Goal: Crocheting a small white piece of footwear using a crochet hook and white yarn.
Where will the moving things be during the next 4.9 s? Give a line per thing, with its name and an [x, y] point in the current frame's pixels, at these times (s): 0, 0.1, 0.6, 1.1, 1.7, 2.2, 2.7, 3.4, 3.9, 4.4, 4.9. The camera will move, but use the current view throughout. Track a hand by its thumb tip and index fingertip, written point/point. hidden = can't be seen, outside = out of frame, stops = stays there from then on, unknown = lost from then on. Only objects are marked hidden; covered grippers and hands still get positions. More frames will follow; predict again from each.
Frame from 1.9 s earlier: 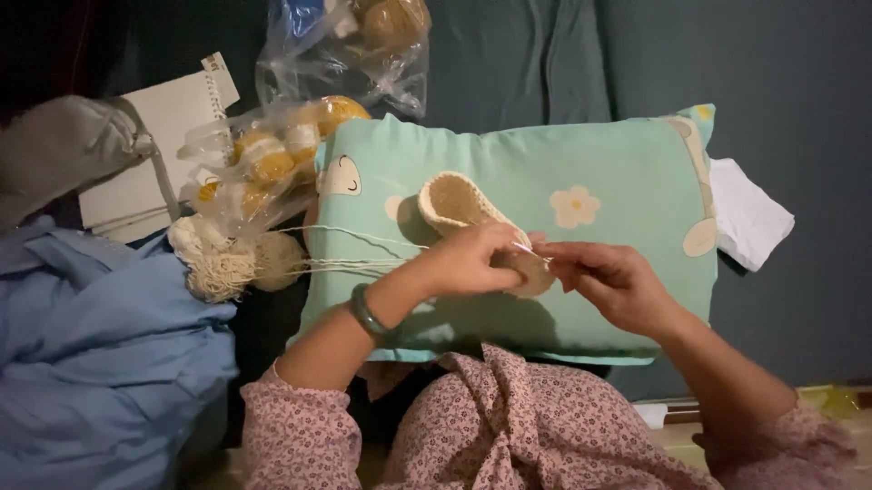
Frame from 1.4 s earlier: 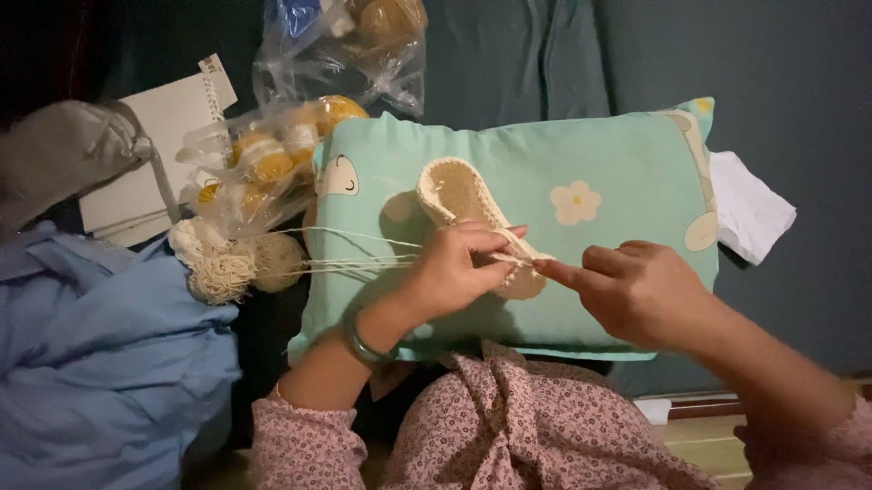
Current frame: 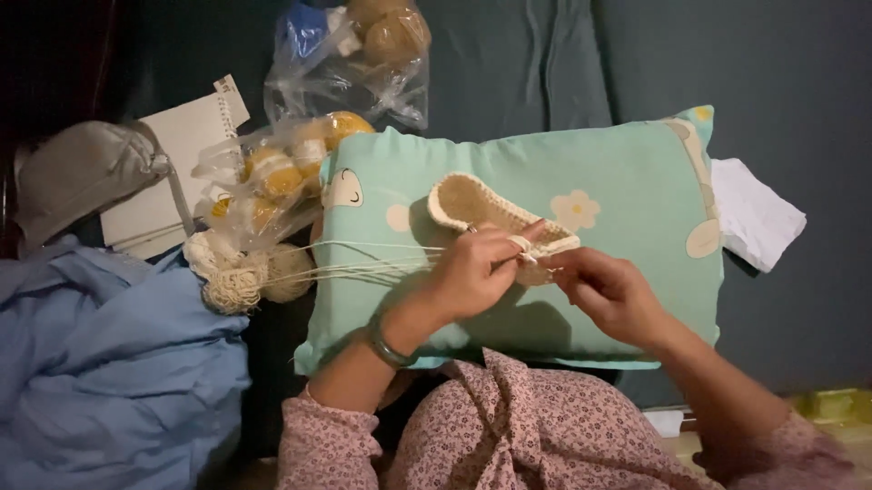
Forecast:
white crocheted shoe: [499, 226] [497, 224] [489, 225] [490, 239] [494, 254] [494, 245] [476, 216] [488, 245] [490, 231] [488, 245] [486, 253]
crochet hook with pink handle: [556, 271] [550, 266] [555, 253] [561, 271] [574, 297] [548, 277] [542, 273] [534, 268] [543, 265] [550, 269] [563, 279]
left hand: [518, 265]/[526, 266] [521, 265]/[533, 259] [507, 273]/[503, 258] [497, 295]/[498, 284] [496, 303]/[498, 310] [502, 279]/[508, 282] [522, 264]/[521, 258] [513, 282]/[499, 276] [529, 269]/[533, 244] [514, 290]/[505, 272] [495, 303]/[503, 290]
right hand: [568, 280]/[547, 263] [555, 270]/[543, 263] [561, 256]/[553, 253] [573, 272]/[569, 270] [591, 307]/[582, 296] [576, 288]/[548, 274] [573, 281]/[536, 263] [572, 276]/[539, 267] [556, 266]/[558, 257] [559, 268]/[549, 266] [577, 279]/[573, 282]

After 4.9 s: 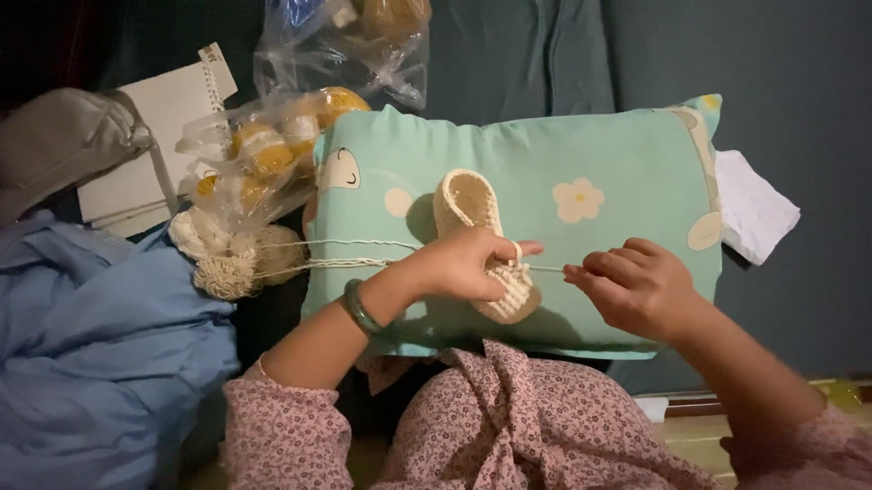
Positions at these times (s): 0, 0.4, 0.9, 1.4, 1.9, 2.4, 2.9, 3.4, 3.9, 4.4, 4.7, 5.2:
white crocheted shoe: [486, 244] [492, 248] [493, 240] [474, 206] [499, 200] [512, 211] [490, 218] [495, 240] [497, 251] [492, 263] [503, 257] [500, 254]
crochet hook with pink handle: [563, 271] [576, 285] [551, 269] [553, 268] [555, 266] [557, 264] [551, 251] [563, 263] [566, 271] [574, 291] [567, 284] [556, 276]
left hand: [495, 294]/[502, 281] [502, 299]/[514, 296] [507, 280]/[507, 270] [519, 259]/[516, 258] [524, 239]/[513, 229] [517, 256]/[528, 249] [524, 261]/[518, 252] [504, 283]/[500, 269] [502, 289]/[502, 275] [484, 298]/[487, 295] [501, 300]/[496, 289] [503, 293]/[517, 279]
right hand: [577, 272]/[573, 274] [592, 287]/[580, 288] [571, 277]/[541, 259] [572, 273]/[532, 254] [552, 239]/[541, 227] [569, 270]/[553, 261] [560, 254]/[560, 248] [579, 262]/[576, 266] [581, 273]/[576, 275] [595, 298]/[588, 287] [584, 285]/[566, 268] [567, 280]/[544, 266]

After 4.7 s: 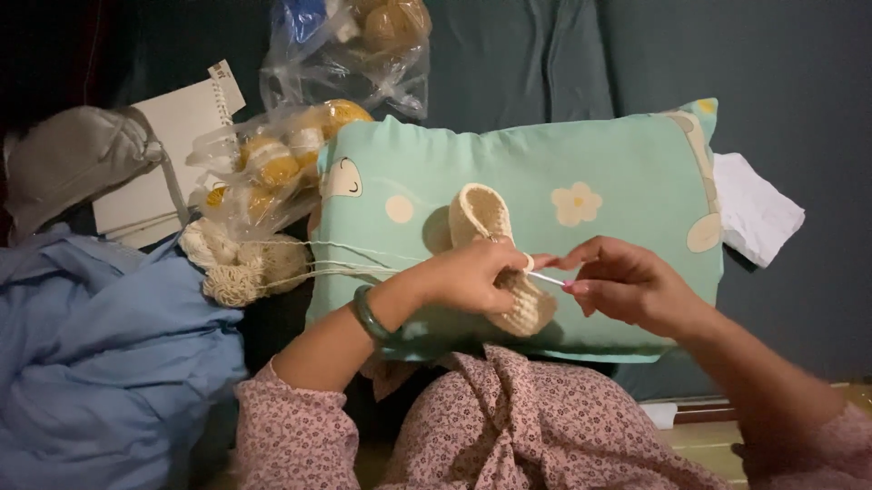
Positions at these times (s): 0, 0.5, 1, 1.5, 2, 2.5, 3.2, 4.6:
white crocheted shoe: [500, 259] [497, 256] [500, 254] [476, 218] [499, 196] [509, 237] [504, 240] [503, 253]
crochet hook with pink handle: [564, 284] [553, 276] [551, 267] [555, 266] [559, 266] [563, 266] [547, 254] [557, 276]
left hand: [499, 301]/[494, 291] [501, 294]/[514, 281] [506, 280]/[521, 258] [517, 259]/[528, 247] [522, 226]/[500, 241] [513, 273]/[515, 267] [527, 263]/[509, 252] [505, 292]/[497, 278]
right hand: [582, 285]/[563, 269] [564, 280]/[540, 267] [577, 277]/[548, 261] [582, 271]/[530, 252] [539, 236]/[533, 222] [578, 270]/[557, 253] [554, 259]/[550, 241] [570, 276]/[545, 256]

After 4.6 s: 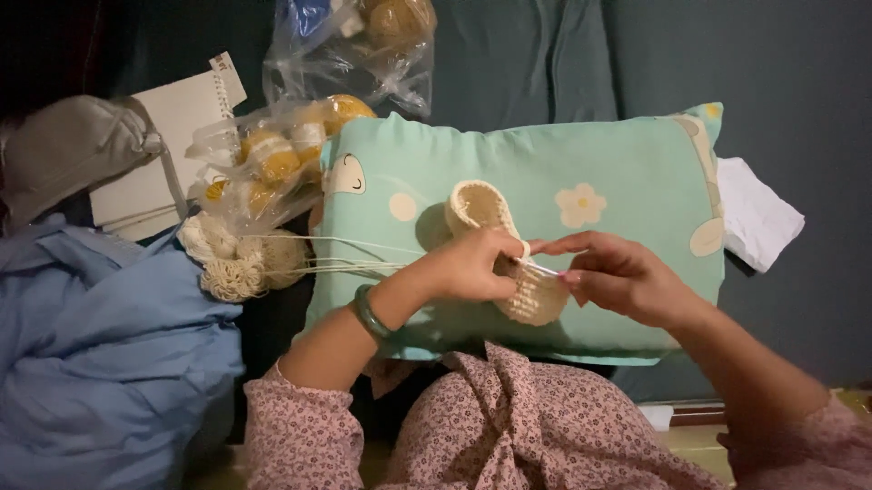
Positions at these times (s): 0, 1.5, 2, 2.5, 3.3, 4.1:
white crocheted shoe: [505, 252] [496, 194] [502, 215] [497, 214] [497, 247] [502, 257]
crochet hook with pink handle: [560, 276] hidden [556, 254] [535, 242] [559, 260] [560, 272]
left hand: [507, 291]/[499, 277] [523, 227]/[506, 224] [511, 251]/[519, 247] [523, 245]/[520, 240] [502, 289]/[494, 278] [532, 293]/[524, 282]
right hand: [573, 276]/[548, 256] [534, 230]/[524, 219] [567, 259]/[542, 243] [543, 246]/[551, 239] [570, 261]/[572, 268] [574, 279]/[566, 271]

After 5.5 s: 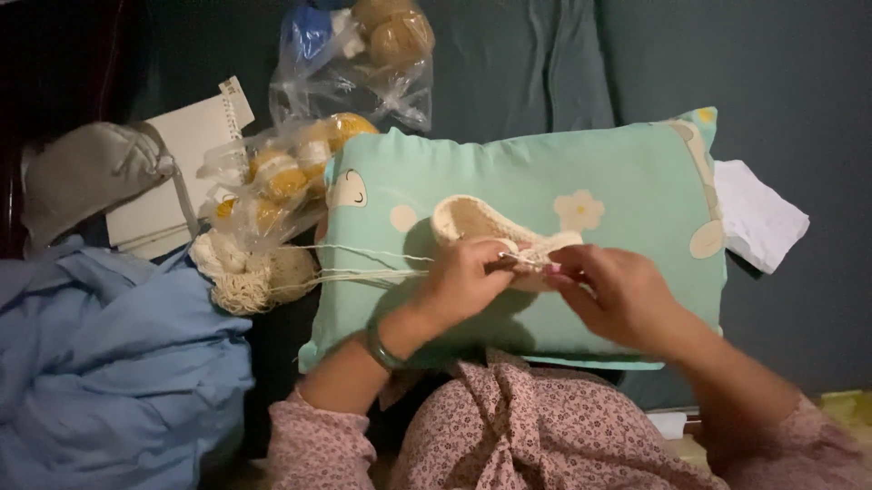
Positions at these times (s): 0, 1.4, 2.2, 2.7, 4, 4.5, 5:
white crocheted shoe: [504, 240] [523, 255] [524, 265] [527, 271] [548, 250] [542, 259] [463, 228]
crochet hook with pink handle: [548, 268] hidden hidden hidden [445, 261] [457, 240] hidden
left hand: [515, 269]/[510, 270] [538, 280]/[529, 294] [549, 304]/[538, 303] [542, 311]/[534, 310] [493, 286]/[512, 287] [502, 278]/[509, 280] [502, 254]/[496, 249]
right hand: [557, 277]/[556, 259] [566, 284]/[566, 281] [618, 278]/[609, 287] [554, 260]/[554, 238] [571, 187]/[558, 151] [543, 195]/[522, 177] [517, 295]/[508, 280]

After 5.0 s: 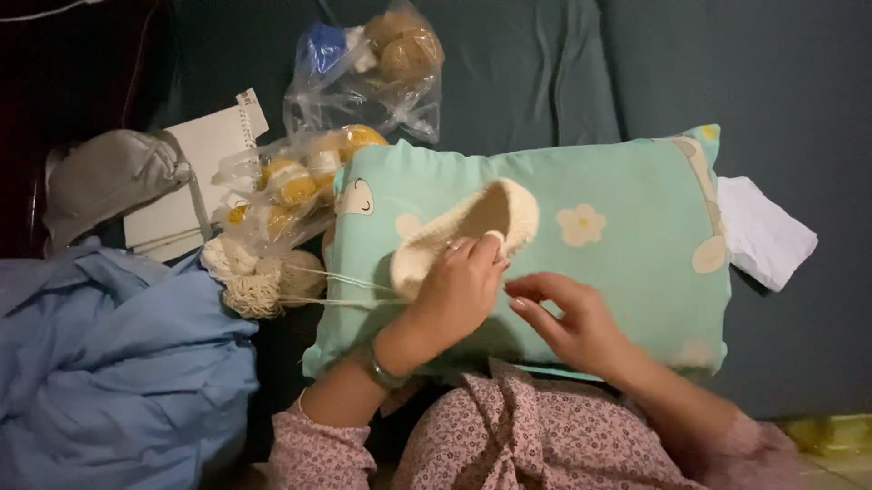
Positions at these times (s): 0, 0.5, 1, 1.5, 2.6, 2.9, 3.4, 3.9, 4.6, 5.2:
white crocheted shoe: [466, 238] [483, 247] [484, 243] [490, 241] [519, 267] [508, 237] [516, 253] [519, 245] [524, 265] [517, 259]
left hand: [504, 265]/[498, 260] [516, 264]/[531, 271] [519, 303]/[514, 273] [480, 307]/[480, 283] [500, 285]/[499, 239] [488, 269]/[501, 255] [479, 293]/[471, 277] [492, 282]/[481, 251] [517, 239]/[511, 228] [516, 214]/[514, 220]
right hand: [518, 305]/[509, 291] [502, 284]/[500, 290] [514, 275]/[515, 276] [517, 282]/[518, 284] [554, 277]/[553, 277] [555, 263]/[561, 257] [552, 299]/[562, 294] [559, 287]/[567, 270] [586, 284]/[577, 285] [573, 285]/[562, 277]

